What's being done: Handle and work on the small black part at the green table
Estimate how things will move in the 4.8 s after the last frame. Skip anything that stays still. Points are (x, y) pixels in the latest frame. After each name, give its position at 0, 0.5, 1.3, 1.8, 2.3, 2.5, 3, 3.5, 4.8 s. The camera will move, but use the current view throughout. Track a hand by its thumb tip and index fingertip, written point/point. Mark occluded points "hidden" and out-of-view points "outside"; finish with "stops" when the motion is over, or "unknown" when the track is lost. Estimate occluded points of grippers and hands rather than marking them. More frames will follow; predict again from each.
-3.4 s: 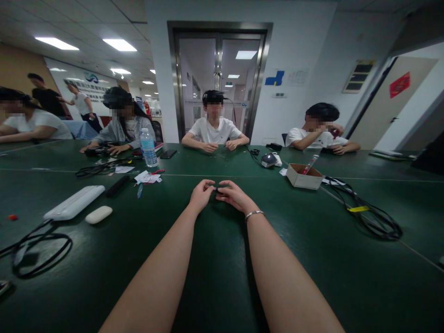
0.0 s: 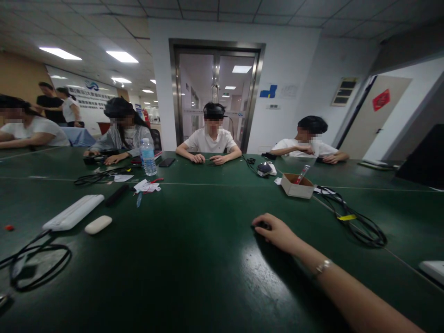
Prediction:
small black plastic part: (259, 225) (218, 206) (219, 207) (220, 206) (218, 203) stops
right hand: (256, 228)/(252, 225) (212, 211)/(212, 205) (214, 212)/(213, 205) (216, 211)/(214, 206) (215, 207)/(214, 202) (214, 208)/(213, 203) (213, 207)/(217, 203) (221, 200)/(221, 197) (220, 200)/(220, 197)

